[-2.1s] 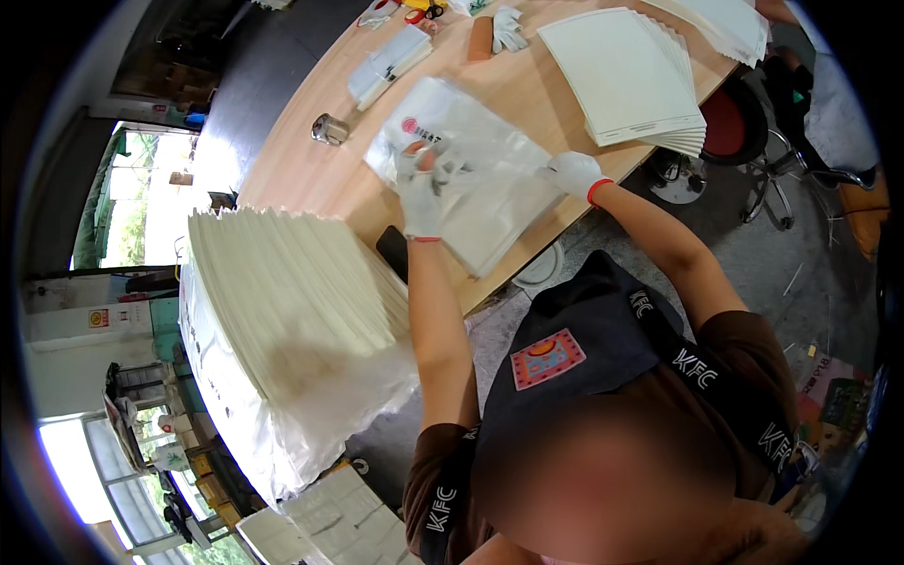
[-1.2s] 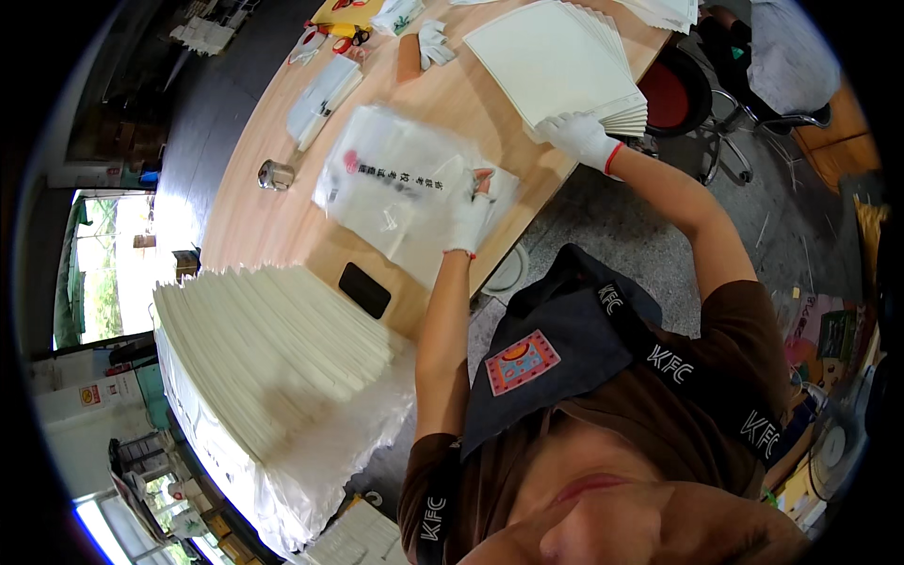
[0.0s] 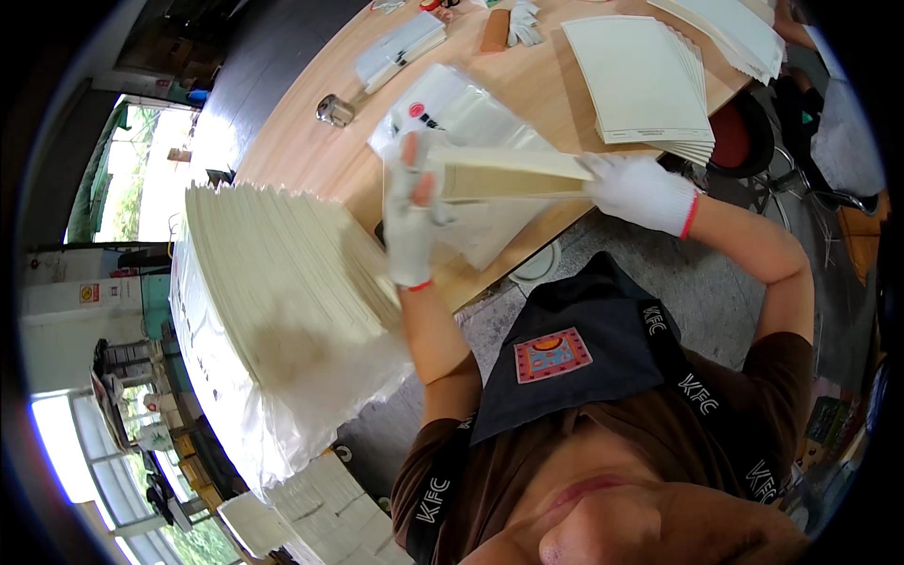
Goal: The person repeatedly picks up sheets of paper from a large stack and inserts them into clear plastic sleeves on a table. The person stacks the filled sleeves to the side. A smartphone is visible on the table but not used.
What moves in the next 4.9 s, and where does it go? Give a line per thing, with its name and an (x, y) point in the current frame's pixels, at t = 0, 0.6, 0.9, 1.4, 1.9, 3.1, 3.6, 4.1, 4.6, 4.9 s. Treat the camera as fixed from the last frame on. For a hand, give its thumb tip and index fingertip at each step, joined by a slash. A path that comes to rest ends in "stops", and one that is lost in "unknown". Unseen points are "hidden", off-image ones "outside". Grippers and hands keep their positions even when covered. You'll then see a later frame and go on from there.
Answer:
clear printed plastic sleeve: (445, 177) (459, 160) (456, 191) (486, 234) (201, 359) stops
cream paper sheets: (508, 172) (493, 162) (498, 209) (504, 232) (494, 205) (494, 205) hidden hidden hidden hidden
clear printed plastic sleeve: hidden hidden hidden (434, 135) (434, 135) (434, 135) (467, 163) (464, 159) (510, 149) (480, 132)
left hand: (428, 172)/(415, 139) (587, 196)/(602, 182) (555, 244)/(554, 237) (508, 348)/(502, 360) (493, 323)/(496, 332) (465, 324)/(462, 318) (501, 187)/(499, 193) (415, 146)/(419, 139) (582, 224)/(586, 207) (520, 183)/(520, 176)
right hand: (600, 194)/(594, 179) (527, 192)/(517, 173) (575, 203)/(565, 180) (624, 300)/(635, 295) (620, 226)/(627, 229) (460, 319)/(480, 328) (545, 250)/(547, 265) (526, 170)/(533, 159) (515, 205)/(512, 196) (614, 143)/(612, 130)

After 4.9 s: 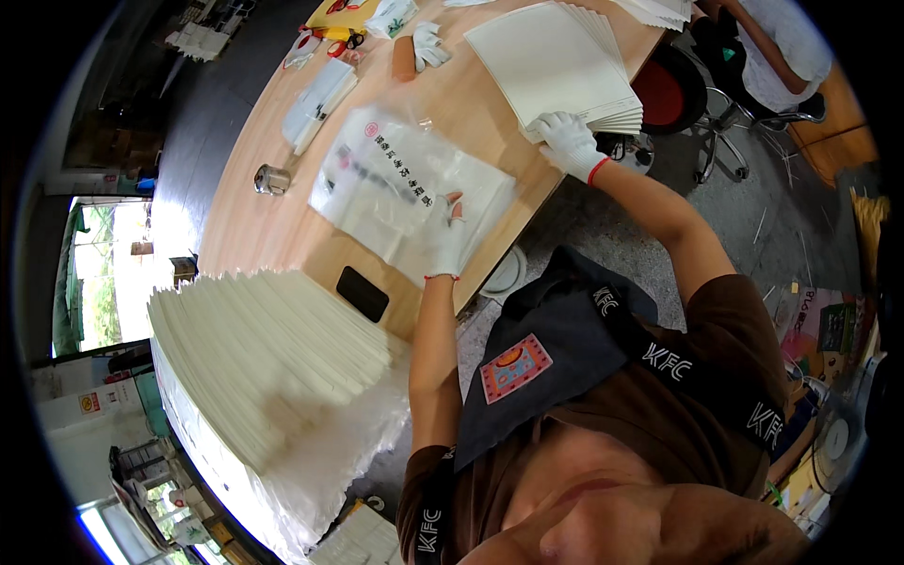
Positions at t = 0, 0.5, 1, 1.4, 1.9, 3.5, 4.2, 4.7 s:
clear printed plastic sleeve: (403, 172) (417, 184) (428, 209) (383, 206) (383, 191) (455, 258) (197, 458) (200, 457)
cream paper sheets: (544, 65) (540, 138) (529, 153) (459, 178) (465, 197) (446, 250) (168, 428) (194, 427)
left hand: (459, 206)/(458, 199) (495, 170)/(504, 168) (557, 229)/(527, 177) (331, 197)/(333, 169) (494, 246)/(502, 213) (477, 369)/(477, 366) outside (434, 372)/(419, 366)
right hand: (542, 140)/(537, 127) (524, 230)/(526, 214) (533, 177)/(529, 179) (552, 200)/(558, 183) (486, 200)/(479, 198) (562, 233)/(566, 232) (233, 393)/(267, 384) (409, 347)/(430, 354)

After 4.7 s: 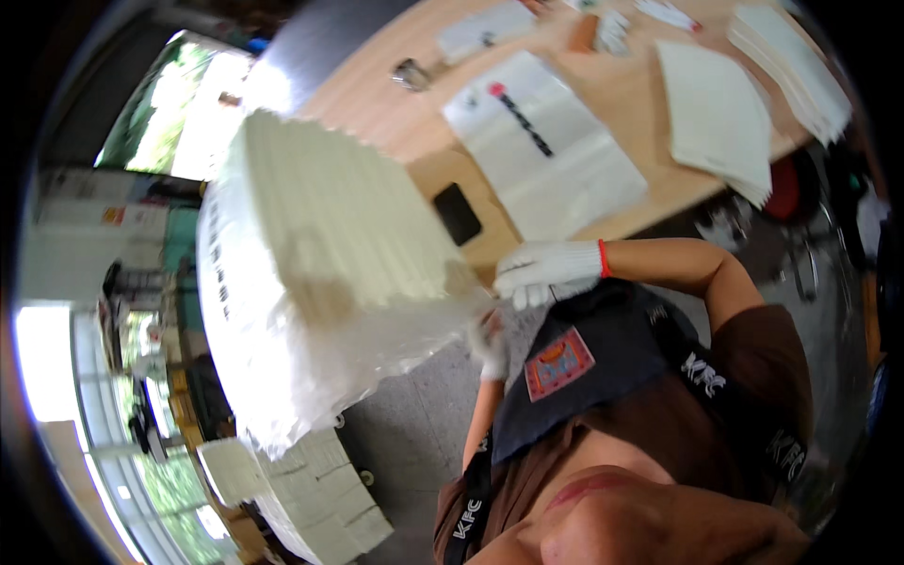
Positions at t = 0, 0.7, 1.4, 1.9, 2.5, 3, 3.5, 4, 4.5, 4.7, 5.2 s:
clear printed plastic sleeve: (545, 148) (560, 147) (582, 150) (553, 136) (545, 158) (559, 170) (542, 166) (555, 145) (573, 215) (578, 239) (569, 214)
cream paper sheets: (713, 113) (713, 113) (713, 113) (719, 113) (668, 186) (667, 163) (626, 205) (591, 195) (578, 222) (575, 232) (563, 203)
left hand: (487, 322)/(475, 309) (560, 163)/(553, 167) (622, 210)/(633, 198) (593, 170)/(595, 167) (614, 191)/(618, 185) (600, 165)/(586, 134) (587, 278)/(590, 252) (609, 213)/(615, 205) (530, 311)/(521, 323) (553, 345)/(541, 352) (530, 297)/(536, 306)
right hand: (501, 282)/(513, 298) (581, 184)/(582, 190) (566, 187)/(565, 173) (676, 165)/(679, 153) (687, 211)/(687, 201) (684, 214)/(688, 211) (635, 202)/(636, 200) (619, 234)/(618, 220) (660, 284)/(667, 280) (658, 326)/(663, 320) (664, 243)/(663, 244)

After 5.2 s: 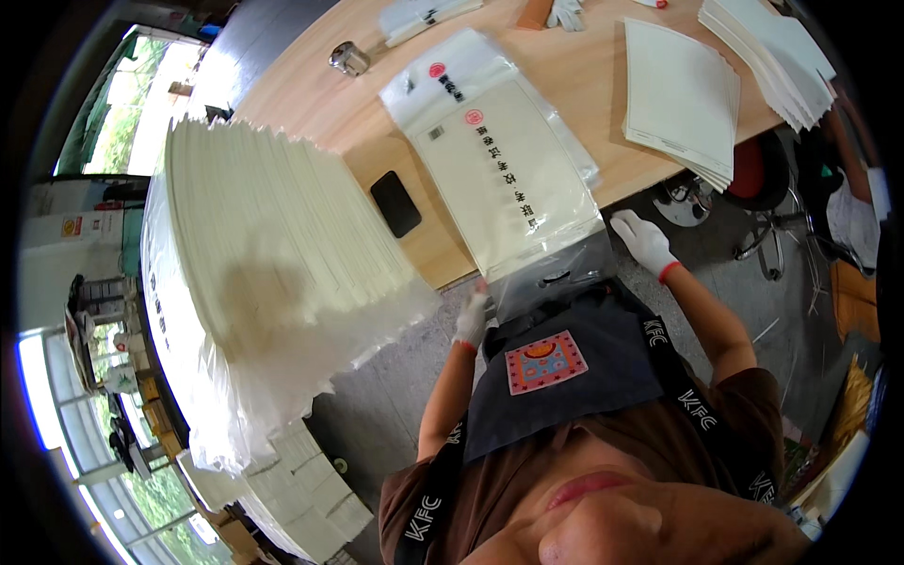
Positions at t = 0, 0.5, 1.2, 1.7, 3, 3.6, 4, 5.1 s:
clear printed plastic sleeve: (514, 198) (291, 257) (167, 313) stops
cream paper sheets: (508, 186) (270, 225) (170, 286) hidden hidden hidden hidden hidden
clear printed plastic sleeve: (463, 96) (463, 96) (463, 96) (489, 137) (496, 139) (506, 132) (480, 131) (512, 147)
cream paper sheets: (678, 96) (678, 96) (678, 96) (678, 96) (678, 96) (678, 96) (679, 93) (622, 157)
left hand: (476, 284)/(483, 292) (258, 435)/(260, 423) (441, 307)/(434, 295) (493, 163)/(473, 152) (452, 105)/(448, 94) (567, 192)/(567, 182) (553, 158)/(555, 151) (525, 145)/(528, 115)
right hand: (616, 226)/(616, 227) (453, 232)/(445, 236) (469, 267)/(483, 285) (584, 251)/(580, 265) (538, 160)/(551, 170) (505, 185)/(507, 185) (636, 147)/(639, 135) (645, 201)/(646, 199)

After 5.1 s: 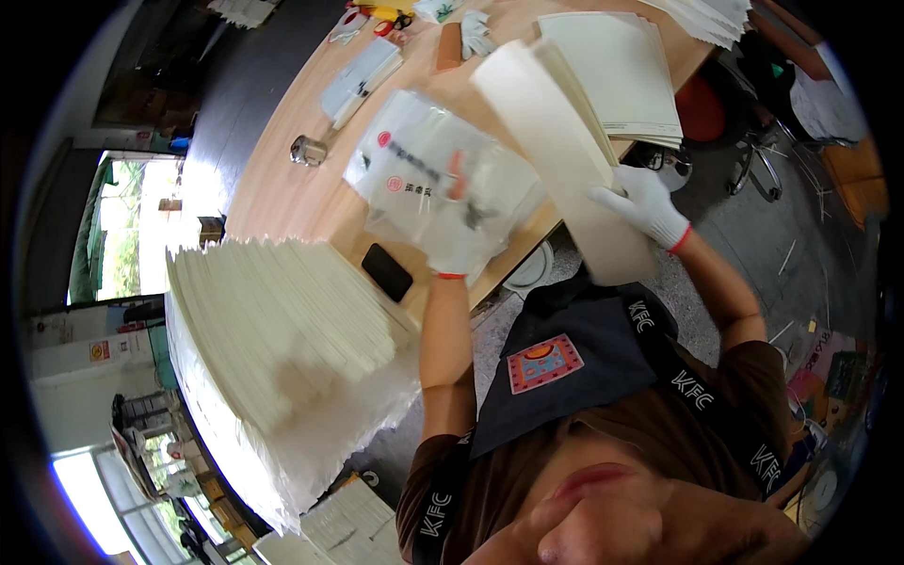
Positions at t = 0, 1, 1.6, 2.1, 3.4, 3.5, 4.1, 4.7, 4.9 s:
clear printed plastic sleeve: (438, 201) (350, 276) (398, 208) (433, 219) (477, 248) (479, 247) (473, 222) (441, 218) (311, 316)
cream paper sheets: (562, 158) (426, 216) (502, 199) (474, 230) (485, 242) (487, 240) (474, 212) (445, 208) (312, 284)
left hand: (466, 186)/(462, 156) (355, 243)/(338, 216) (492, 242)/(491, 230) (524, 242)/(523, 231) (511, 362)/(503, 366) (511, 352)/(502, 358) (496, 352)/(491, 350) (446, 285)/(446, 285) (418, 403)/(393, 406)
right hand: (596, 192)/(600, 188) (520, 221)/(518, 204) (531, 193)/(530, 180) (546, 234)/(534, 209) (612, 283)/(624, 277) (607, 283)/(624, 281) (562, 245)/(563, 256) (542, 228)/(528, 226) (468, 248)/(447, 251)

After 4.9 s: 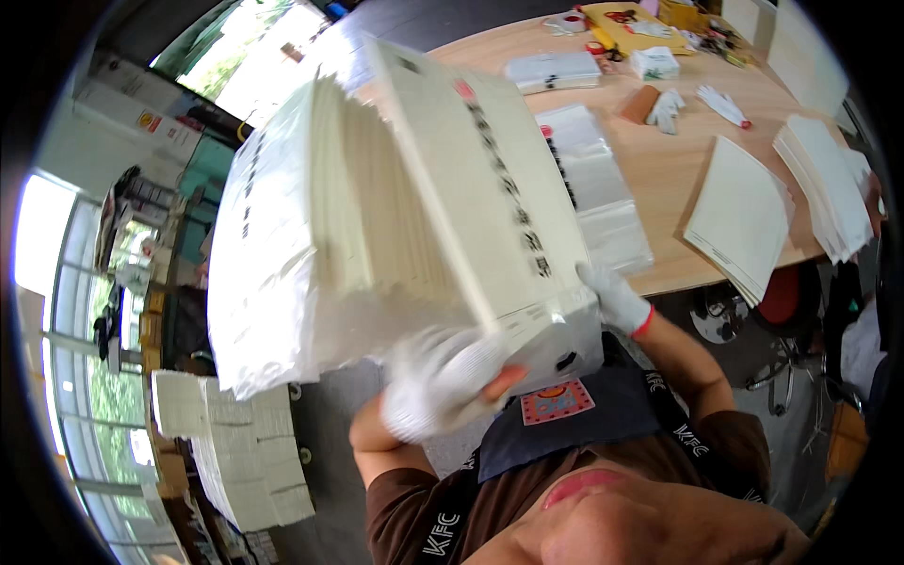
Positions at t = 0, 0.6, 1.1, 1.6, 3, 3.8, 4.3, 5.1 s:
clear printed plastic sleeve: (501, 212) (254, 250) (263, 226) (273, 223) stops
cream paper sheets: (492, 191) (267, 204) (260, 199) hidden hidden hidden hidden hidden
clear printed plastic sleeve: (586, 191) (586, 191) (586, 191) (585, 204) (639, 234) (635, 186) (615, 187) (555, 212)
cream paper sheets: (737, 215) (737, 215) (737, 215) (737, 215) (737, 215) (745, 214) (672, 265) (611, 235)
left hand: (500, 351)/(475, 340) (198, 321)/(205, 301) (300, 346)/(293, 324) (581, 262)/(576, 253) (647, 306)/(658, 299) (645, 239)/(648, 238) (624, 265)/(625, 250) (572, 218)/(580, 190)
right hand: (581, 264)/(555, 255) (292, 159)/(315, 140) (364, 337)/(352, 318) (597, 340)/(596, 336) (603, 260)/(600, 253) (701, 237)/(707, 237) (701, 286)/(692, 279) (651, 279)/(657, 273)

